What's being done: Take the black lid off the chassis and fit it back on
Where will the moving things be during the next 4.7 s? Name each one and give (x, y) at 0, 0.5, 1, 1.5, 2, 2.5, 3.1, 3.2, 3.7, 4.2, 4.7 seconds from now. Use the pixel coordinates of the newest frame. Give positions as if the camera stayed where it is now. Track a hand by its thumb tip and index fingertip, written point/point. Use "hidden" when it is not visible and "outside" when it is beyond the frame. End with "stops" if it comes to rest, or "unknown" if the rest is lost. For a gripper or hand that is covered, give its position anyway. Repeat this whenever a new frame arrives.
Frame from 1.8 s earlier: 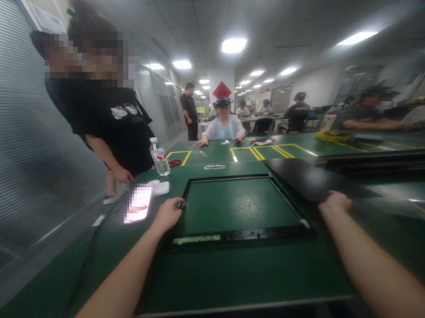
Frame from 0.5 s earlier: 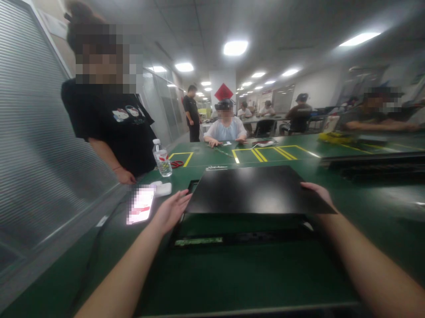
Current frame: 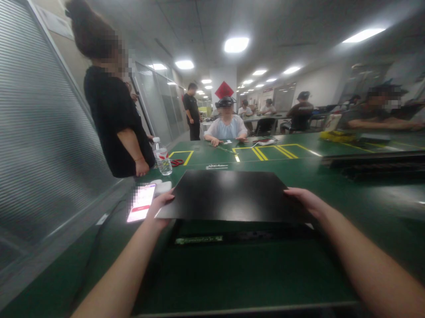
flat black lid panel: (230, 193) (222, 192) (225, 193) (223, 192) (231, 195) (232, 196) (235, 197) stops
left hand: (175, 199)/(183, 185) (174, 198)/(180, 185) (177, 196)/(181, 187) (176, 194)/(177, 186) (183, 199)/(181, 192) (184, 198)/(182, 193) (186, 199)/(185, 195) (187, 199)/(186, 195) (186, 199)/(185, 194) (188, 199)/(186, 195) (189, 200)/(187, 196)
right hand: (283, 194)/(276, 191) (285, 190)/(284, 185) (292, 182)/(287, 182) (291, 181)/(286, 185) (295, 181)/(290, 185) (297, 180)/(290, 184) (297, 181)/(292, 185) (297, 181)/(291, 185) (297, 182)/(292, 186) (291, 184)/(289, 188) (283, 188)/(285, 191)

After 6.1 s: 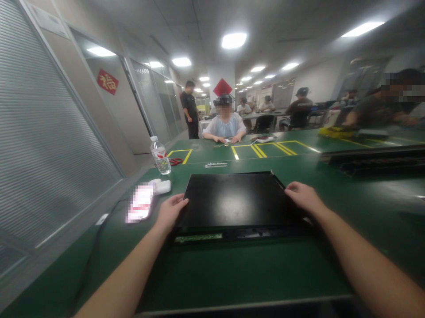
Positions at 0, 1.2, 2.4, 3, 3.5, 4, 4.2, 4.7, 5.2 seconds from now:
left hand: (189, 201)/(186, 197) (186, 204)/(187, 200) (188, 206)/(191, 206) (188, 207)/(191, 205) (188, 207)/(189, 206) (188, 207)/(190, 205) (187, 207)/(189, 205) (186, 208)/(188, 202) (184, 207)/(185, 198)

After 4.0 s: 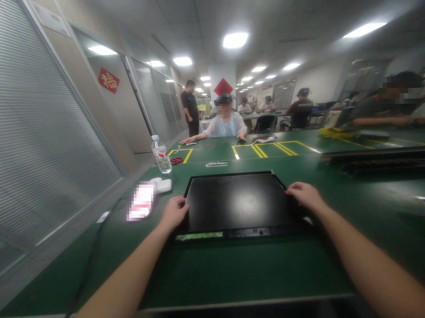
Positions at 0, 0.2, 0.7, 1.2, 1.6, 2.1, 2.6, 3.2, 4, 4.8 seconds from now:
flat black lid panel: (236, 200) (237, 200) (237, 200) (237, 200) (236, 200) (236, 200) (235, 196) (235, 196) (233, 194) (235, 189)
left hand: (188, 206)/(190, 204) (188, 206)/(190, 204) (187, 206)/(189, 201) (185, 206)/(186, 197) (185, 204)/(184, 202) (183, 206)/(188, 204) (183, 198)/(182, 192) (188, 197)/(180, 189) (184, 195)/(190, 189) (188, 196)/(188, 180)

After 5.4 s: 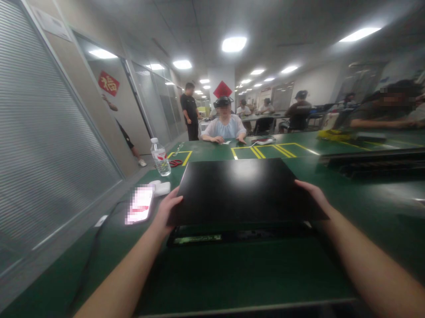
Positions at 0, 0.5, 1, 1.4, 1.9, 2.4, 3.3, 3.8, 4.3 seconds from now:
flat black lid panel: (240, 188) (264, 180) (302, 171) (321, 177) (317, 176) (313, 175) (311, 175) (294, 172) hidden
left hand: (184, 198)/(186, 185) (187, 196)/(176, 188) (180, 199)/(167, 191) (183, 200)/(172, 193) (190, 206)/(185, 197) (190, 208)/(187, 198) (189, 207)/(188, 198) (190, 207)/(189, 198) (182, 195)/(185, 192)
right hand: (292, 184)/(286, 184) (308, 184)/(307, 182) (328, 182)/(338, 182) (335, 184)/(349, 185) (330, 183)/(342, 182) (324, 188)/(332, 186) (324, 187)/(330, 185) (318, 181)/(325, 179) unknown

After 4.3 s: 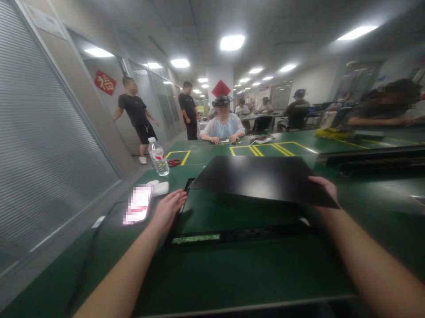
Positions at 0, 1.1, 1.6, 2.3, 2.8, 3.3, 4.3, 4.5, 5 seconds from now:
flat black lid panel: hidden (217, 189) (219, 193) (223, 192) (231, 196) stops
left hand: (180, 195)/(183, 192) (165, 194)/(169, 184) (168, 201)/(172, 191) (178, 198)/(175, 191) (188, 203)/(183, 196) (189, 204)/(184, 198) stops

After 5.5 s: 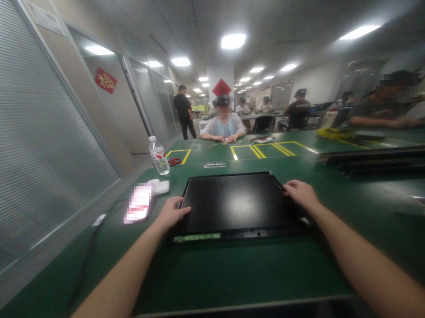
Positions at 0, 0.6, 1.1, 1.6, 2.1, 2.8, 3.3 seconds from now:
left hand: (190, 209)/(188, 203) (189, 209)/(189, 206) (188, 208)/(188, 204) (181, 206)/(181, 203) (181, 200)/(182, 195) (186, 197)/(183, 192) (187, 199)/(188, 192)
right hand: (286, 187)/(284, 189) (286, 188)/(284, 189) (286, 189)/(283, 190) (289, 193)/(289, 192) stops

